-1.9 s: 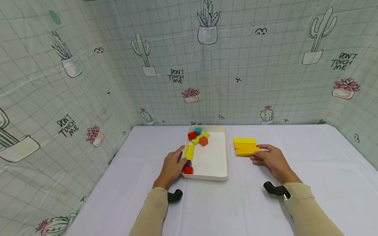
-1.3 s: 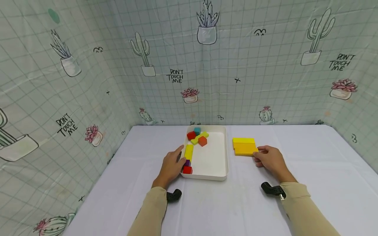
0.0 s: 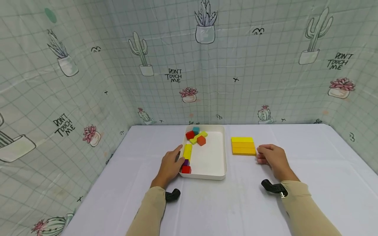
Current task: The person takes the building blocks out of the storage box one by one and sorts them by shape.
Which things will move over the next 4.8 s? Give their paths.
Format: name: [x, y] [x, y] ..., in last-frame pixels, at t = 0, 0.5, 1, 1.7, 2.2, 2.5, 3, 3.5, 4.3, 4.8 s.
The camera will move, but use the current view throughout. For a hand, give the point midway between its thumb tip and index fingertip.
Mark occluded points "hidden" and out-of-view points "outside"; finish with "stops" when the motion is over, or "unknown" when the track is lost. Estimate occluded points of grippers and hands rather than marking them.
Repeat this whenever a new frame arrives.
bright yellow long block: [188, 152] [188, 152] [188, 152] [188, 152] [188, 152] [188, 152] [188, 153] [190, 152] [197, 154] [203, 147]
right hand: [258, 146] [239, 140] [217, 136] [197, 144] [193, 147] [192, 147] [191, 147] [194, 149] [200, 148] [207, 143]

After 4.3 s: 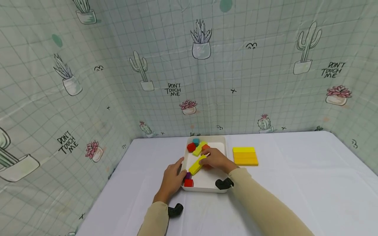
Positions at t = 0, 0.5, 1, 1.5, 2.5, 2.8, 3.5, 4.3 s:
bright yellow long block: [198, 165] [203, 158] [213, 159] [229, 156] [250, 163] [251, 166] stops
right hand: [201, 158] [207, 153] [218, 154] [236, 151] [256, 157] [256, 160] [258, 164] [258, 167]

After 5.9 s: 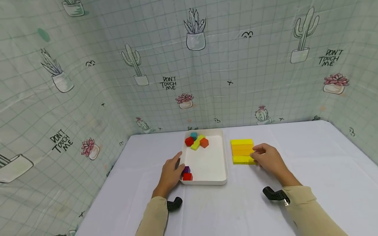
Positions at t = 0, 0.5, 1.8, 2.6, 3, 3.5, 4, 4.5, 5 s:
orange cube: [204, 143] [204, 143] hidden hidden [207, 133] [211, 135] stops
right hand: [251, 151] [230, 142] [199, 141] [200, 139] [198, 139] [195, 141] [197, 140] [201, 145] [205, 145]

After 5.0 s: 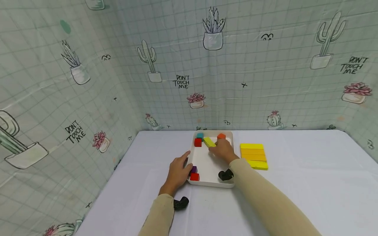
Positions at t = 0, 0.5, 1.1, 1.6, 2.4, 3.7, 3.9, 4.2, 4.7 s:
lemon-yellow long block: [210, 143] [213, 140] [214, 140] [217, 144] [230, 148] [257, 165] [256, 167] [256, 170] [257, 171]
right hand: [214, 146] [215, 139] [218, 139] [222, 143] [236, 145] [263, 162] [261, 164] [262, 166] [262, 170]

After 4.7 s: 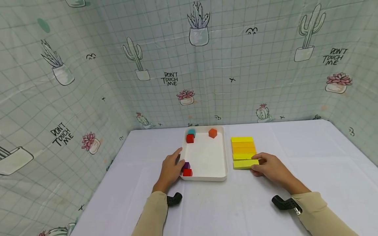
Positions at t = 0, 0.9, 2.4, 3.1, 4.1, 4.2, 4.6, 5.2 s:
purple cube: [186, 166] [186, 166] [186, 166] [184, 166] [187, 164] [188, 162] [192, 158] [200, 152]
right hand: [252, 163] [255, 162] [200, 155] [188, 163] [190, 162] [191, 160] [194, 154] [201, 148]

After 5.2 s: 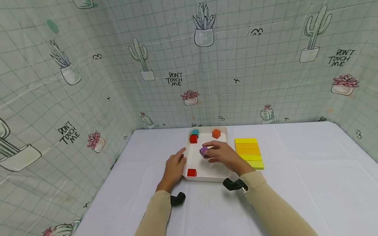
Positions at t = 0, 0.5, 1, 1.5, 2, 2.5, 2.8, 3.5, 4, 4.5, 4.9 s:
purple cube: [204, 152] [220, 148] [244, 146] [253, 157] [247, 170] [244, 174] [243, 175] [244, 176] [245, 175] [245, 175] hidden
right hand: [205, 149] [221, 144] [245, 143] [253, 153] [247, 167] [244, 172] [243, 172] [245, 172] [248, 161] [227, 150] [211, 149]

